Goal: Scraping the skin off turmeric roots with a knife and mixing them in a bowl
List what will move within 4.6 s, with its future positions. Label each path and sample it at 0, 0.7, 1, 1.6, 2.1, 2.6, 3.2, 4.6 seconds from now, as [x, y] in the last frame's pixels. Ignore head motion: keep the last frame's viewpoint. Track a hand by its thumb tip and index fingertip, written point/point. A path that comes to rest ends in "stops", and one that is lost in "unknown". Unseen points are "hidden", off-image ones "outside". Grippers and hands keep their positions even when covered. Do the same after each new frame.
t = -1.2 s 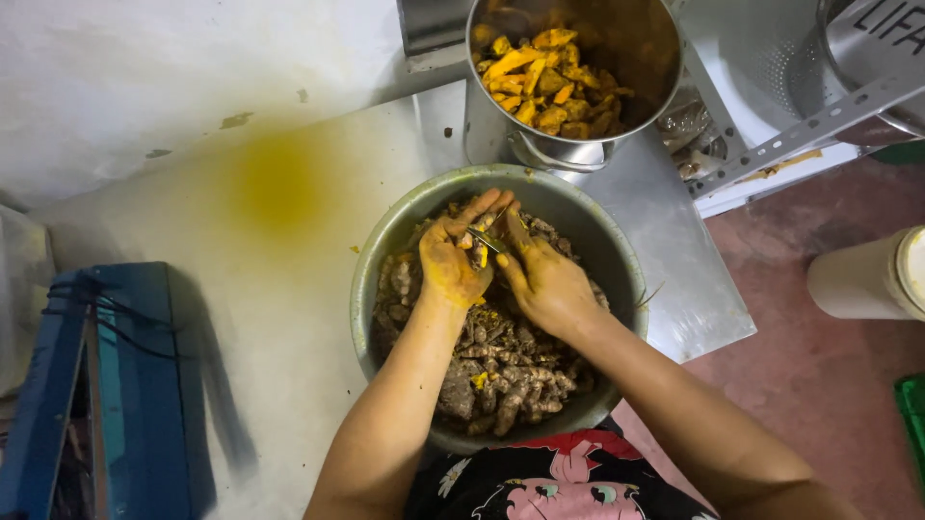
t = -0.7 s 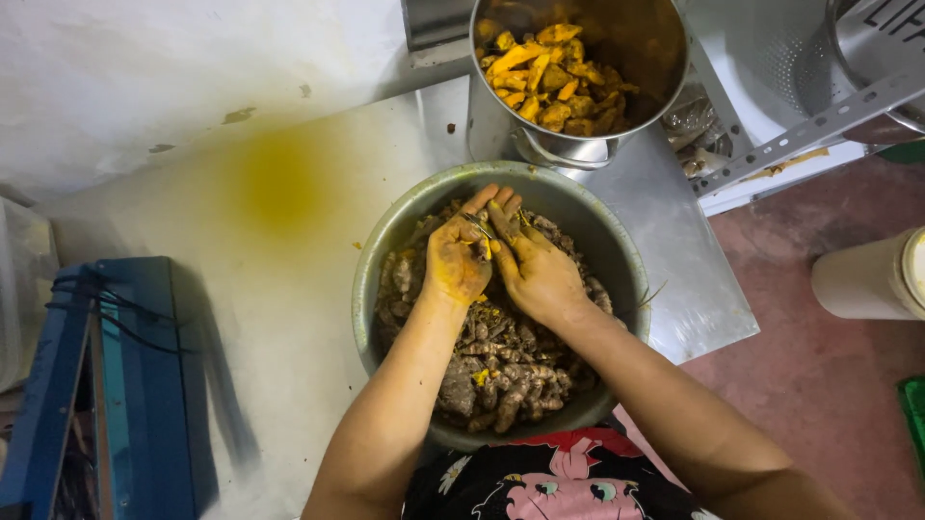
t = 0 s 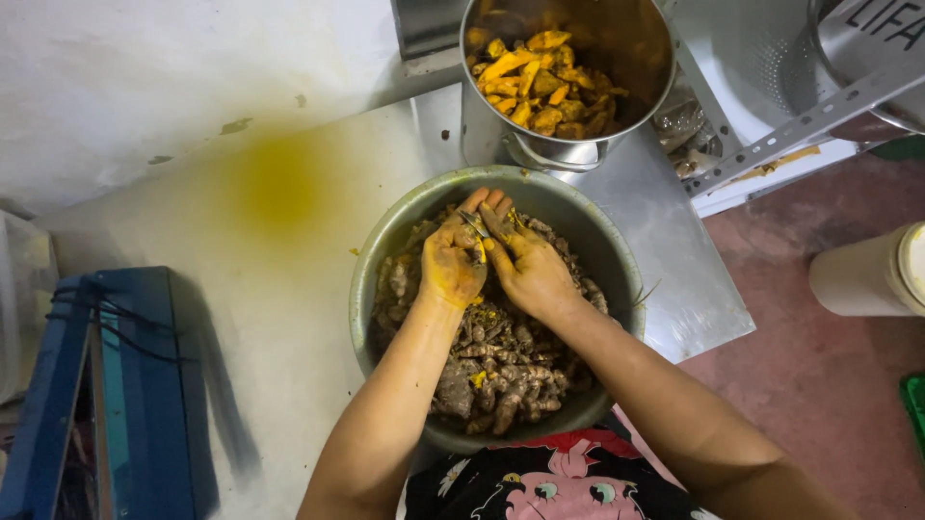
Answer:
small knife: [481, 230] [483, 243] [478, 238] [490, 221] [512, 206] [509, 215] [509, 217] [516, 213]
turmeric root being peeled: [476, 243] [460, 228] [464, 231] [469, 228] [475, 230] [479, 233] stops
left hand: [468, 244]/[485, 189] [444, 222]/[477, 195] [449, 214]/[482, 199] [451, 201]/[484, 195] [457, 198]/[481, 208] [467, 193]/[494, 200] [480, 195]/[496, 193] [468, 191]/[500, 199]
right hand: [485, 244]/[493, 241] [493, 258]/[498, 216] [487, 257]/[502, 250] [490, 231]/[506, 224] [511, 219]/[508, 226] [485, 228]/[504, 223] [485, 230]/[502, 223] [500, 220]/[506, 210]

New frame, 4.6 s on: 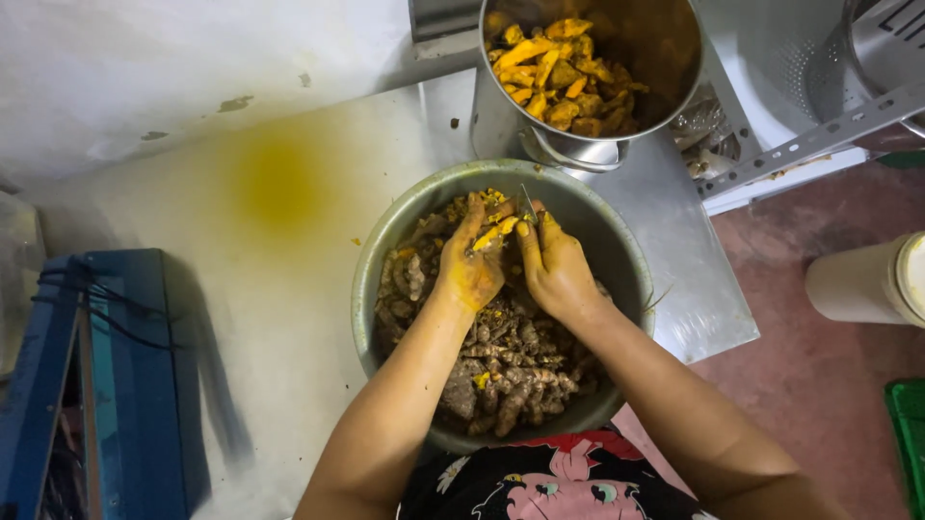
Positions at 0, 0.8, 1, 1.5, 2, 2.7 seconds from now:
small knife: [530, 211] [516, 219] [510, 220] [505, 233] [508, 225] [514, 227]
left hand: [483, 186]/[514, 195] [495, 180]/[522, 205] [497, 180]/[525, 210] [481, 188]/[532, 202] [446, 194]/[476, 199] [457, 205]/[524, 212]
right hand: [514, 218]/[520, 207] [506, 240]/[524, 215] [503, 244]/[512, 237] [508, 249]/[514, 282] [486, 266]/[518, 241] [502, 254]/[526, 244]

